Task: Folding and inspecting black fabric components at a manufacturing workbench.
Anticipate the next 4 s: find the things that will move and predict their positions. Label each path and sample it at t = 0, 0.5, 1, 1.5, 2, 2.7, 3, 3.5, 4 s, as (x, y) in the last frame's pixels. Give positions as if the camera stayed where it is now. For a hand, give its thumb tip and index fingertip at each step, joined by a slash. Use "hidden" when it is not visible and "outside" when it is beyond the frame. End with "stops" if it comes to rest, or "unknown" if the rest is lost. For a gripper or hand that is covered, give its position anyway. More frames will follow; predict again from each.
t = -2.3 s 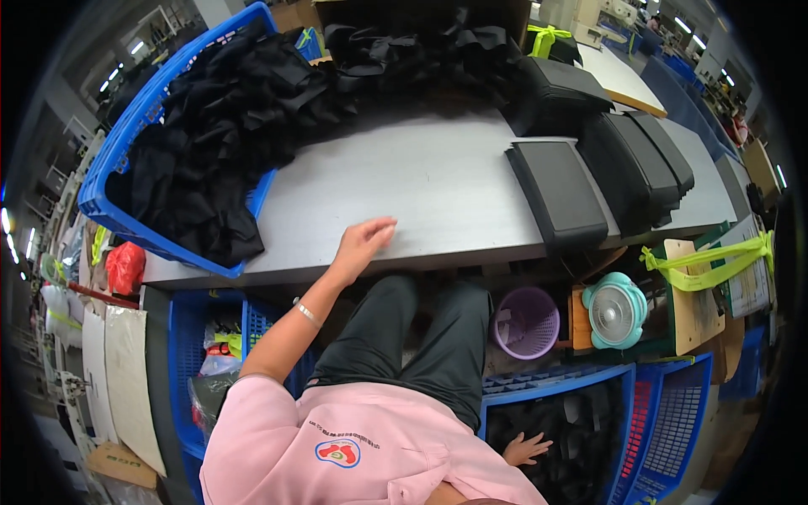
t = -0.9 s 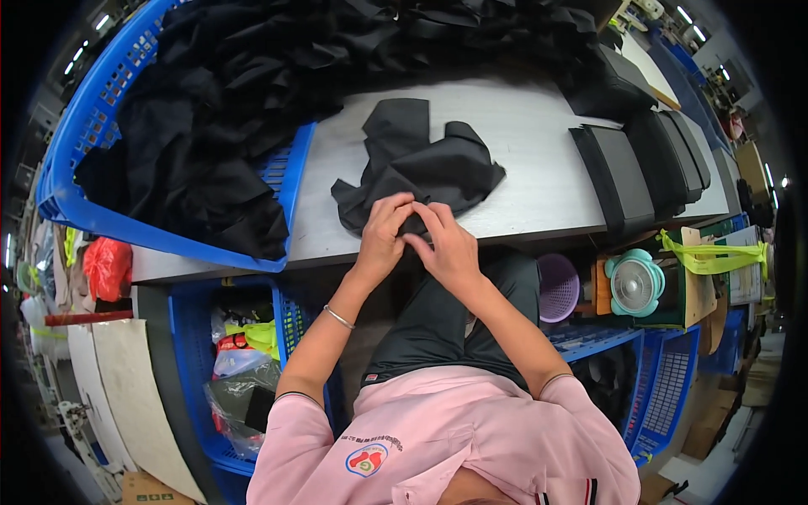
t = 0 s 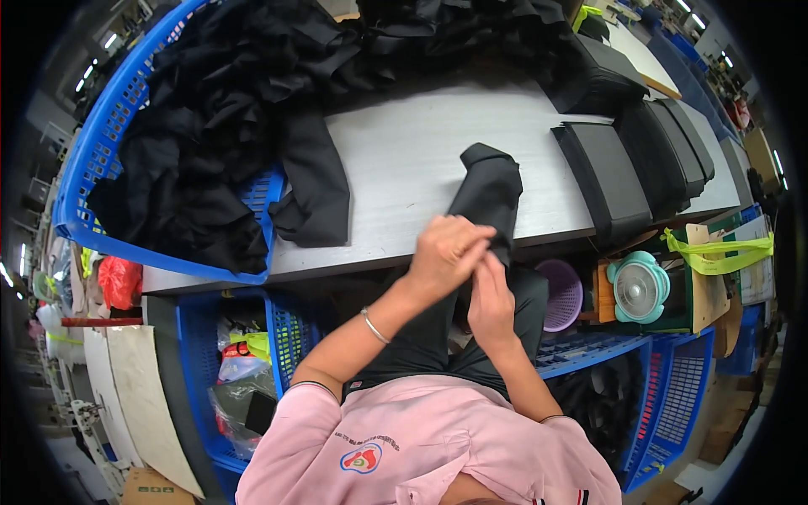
black fabric cover with strap: (486, 199) (516, 279) (502, 304) (526, 253) (524, 250) (441, 261) (474, 272) (469, 327) (444, 289)
left hand: (482, 242)/(487, 236) (514, 365)/(521, 363) (497, 278)/(494, 234) (499, 330)/(502, 324) (490, 299)/(493, 297) (420, 164)/(419, 191) (461, 208)/(443, 238) (472, 311)/(487, 297) (472, 198)/(468, 187)
right hand: (475, 277)/(473, 266) (527, 205)/(516, 192) (501, 226)/(487, 200) (529, 200)/(526, 192) (511, 204)/(512, 197) (458, 333)/(445, 327) (500, 264)/(518, 243) (473, 245)/(474, 245) (421, 335)/(419, 336)

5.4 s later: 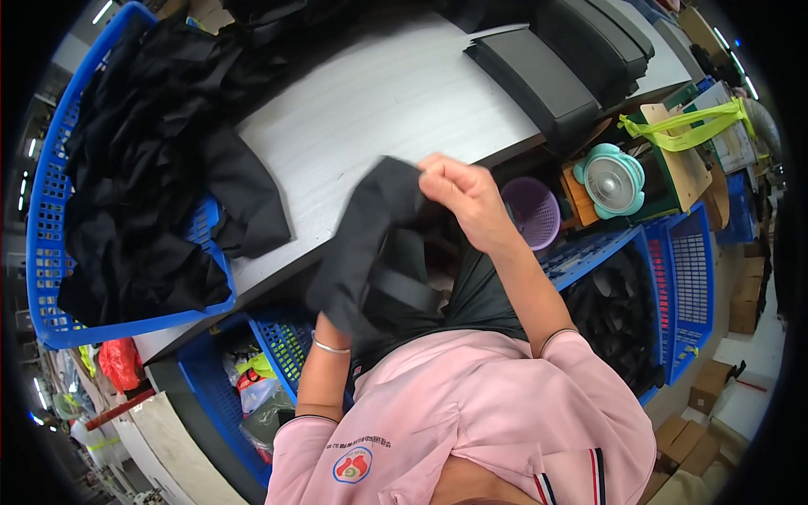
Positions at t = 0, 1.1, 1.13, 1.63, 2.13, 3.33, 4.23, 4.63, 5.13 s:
black fabric cover with strap: (372, 250) (376, 158) (385, 144) (389, 109) (391, 125) (402, 125) (403, 107) (386, 115) (398, 120)
left hand: (378, 234)/(376, 202) (364, 197)/(369, 180) (363, 199)/(366, 180) (352, 140)/(340, 126) (403, 173)/(402, 171) (389, 173)/(375, 173) (381, 107)/(378, 105) (350, 96)/(350, 89) (409, 169)/(384, 149)
right hand: (423, 181)/(428, 194) (454, 112)/(452, 114) (454, 90)/(451, 94) (424, 152)/(423, 135) (420, 151)/(426, 149) (416, 169)/(426, 162) (435, 157)/(434, 145) (421, 177)/(429, 192) (546, 92)/(559, 85)

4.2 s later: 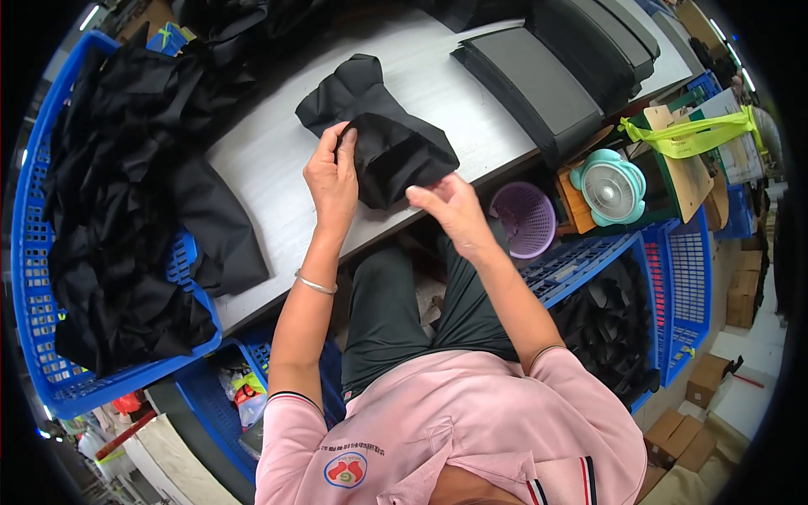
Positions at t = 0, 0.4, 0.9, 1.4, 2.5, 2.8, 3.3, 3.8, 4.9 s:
black fabric cover with strap: (376, 133) (357, 144) (371, 148) (344, 145) (327, 144) (341, 144) (365, 163) (399, 180) (435, 195)
dark rectangular insert panel: (537, 78) (537, 78) (537, 78) (546, 74) (418, 253) (413, 246) (404, 250) hidden hidden
left hand: (352, 133)/(350, 129) (316, 123)/(316, 115) (386, 202)/(359, 178) (368, 208)/(320, 183) (344, 212)/(341, 198) (336, 203)/(326, 175) (369, 245)/(387, 215) (428, 295)/(460, 268) (423, 283)/(421, 249)
right hand: (414, 188)/(414, 170) (401, 208)/(410, 223) (540, 103)/(556, 94) (543, 102)/(552, 108) (459, 278)/(448, 267) (443, 260)/(444, 239) (441, 281)/(422, 251) (430, 242)/(426, 229) (466, 217)/(442, 198)

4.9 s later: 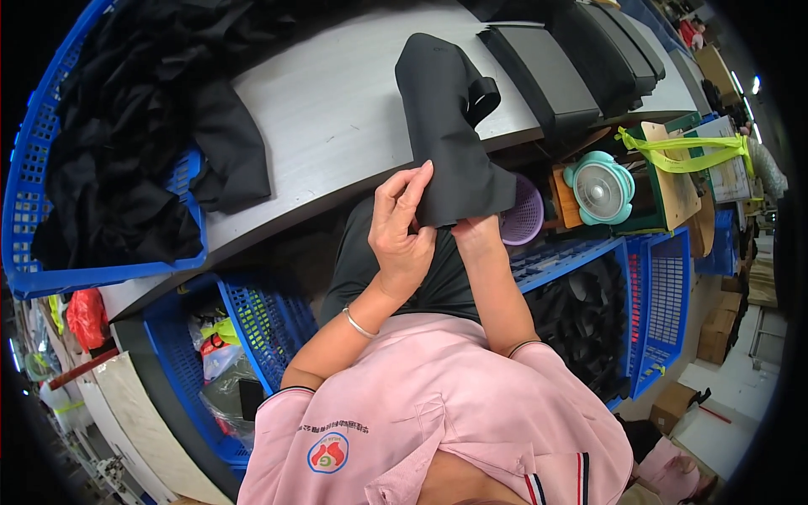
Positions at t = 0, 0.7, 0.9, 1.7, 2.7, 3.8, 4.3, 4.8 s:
black fabric cover with strap: (448, 133) (443, 120) (433, 119) (419, 103) (389, 193) (407, 241) (407, 241) (426, 248)
left hand: (425, 212)/(433, 166) (386, 209)/(385, 168) (373, 205)/(370, 172) (414, 203)/(420, 216) (369, 197)/(375, 194) (392, 235)/(395, 221) (383, 232)/(389, 224) (408, 236)/(413, 225)
right hand: (471, 160)/(451, 144) (418, 171)/(433, 150) (414, 181)/(424, 156) (391, 179)/(394, 164) (419, 274)/(416, 272) (424, 238)/(427, 231) (501, 203)/(497, 206) (467, 250)/(458, 250)

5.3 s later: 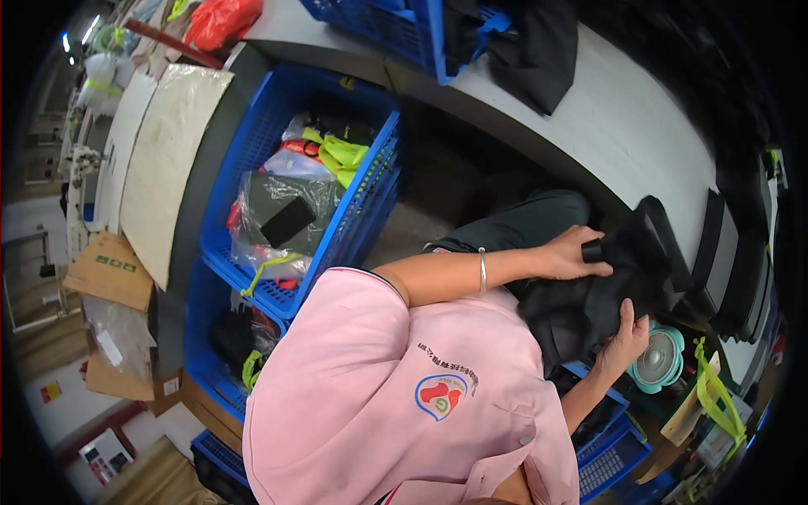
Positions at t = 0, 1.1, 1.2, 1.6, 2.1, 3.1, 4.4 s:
black fabric cover with strap: (606, 284) (547, 468) (523, 475) (506, 486) hidden hidden hidden
black fabric cover with strap: (537, 53) (537, 53) (537, 53) (537, 53) (537, 53) (563, 84) (659, 247)
smartphone: (287, 221) (296, 205) hidden hidden hidden (304, 220) (304, 220)
left hand: (601, 272)/(598, 252) (321, 183)/(339, 174) (318, 190)/(338, 184) (311, 201)/(334, 206) (296, 191)/(301, 207) (514, 179)/(510, 125) (663, 207)/(662, 204)
right hand: (626, 298)/(630, 292) (545, 472)/(536, 474) (519, 476)/(510, 476) (496, 487)/(488, 485) (507, 459)/(507, 461) (596, 148)/(588, 123) (635, 197)/(639, 184)

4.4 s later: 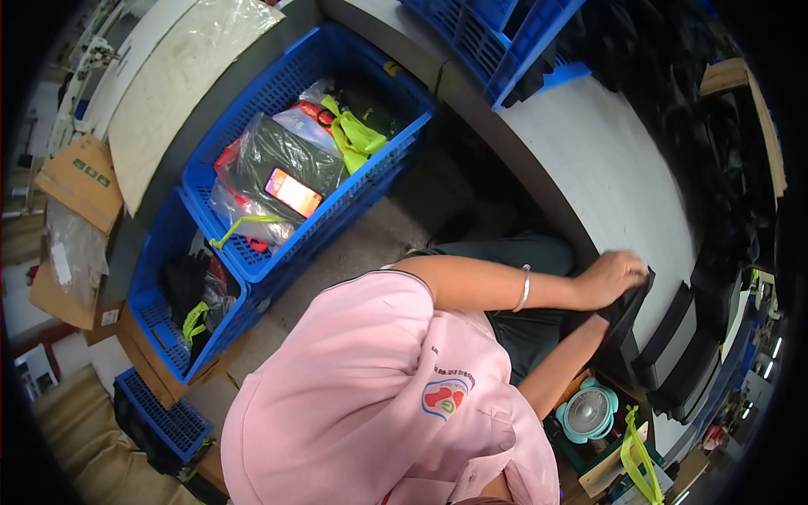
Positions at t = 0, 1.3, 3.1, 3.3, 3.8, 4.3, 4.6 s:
black fabric cover with strap: (624, 313) (594, 307) (543, 279) (545, 280) (572, 296) (606, 277) (613, 259)
left hand: (641, 281)/(640, 278) (598, 266)/(599, 282) (575, 279)/(583, 261) (570, 277)/(579, 260) (568, 272)/(580, 260) (587, 280)/(599, 272) (592, 227)/(603, 224)
right hand: (614, 263)/(621, 254) (622, 300)/(625, 294) (589, 312)/(590, 315) (580, 309)/(600, 305) (628, 326)/(610, 337) (618, 311)/(637, 310) (616, 330)/(621, 342)

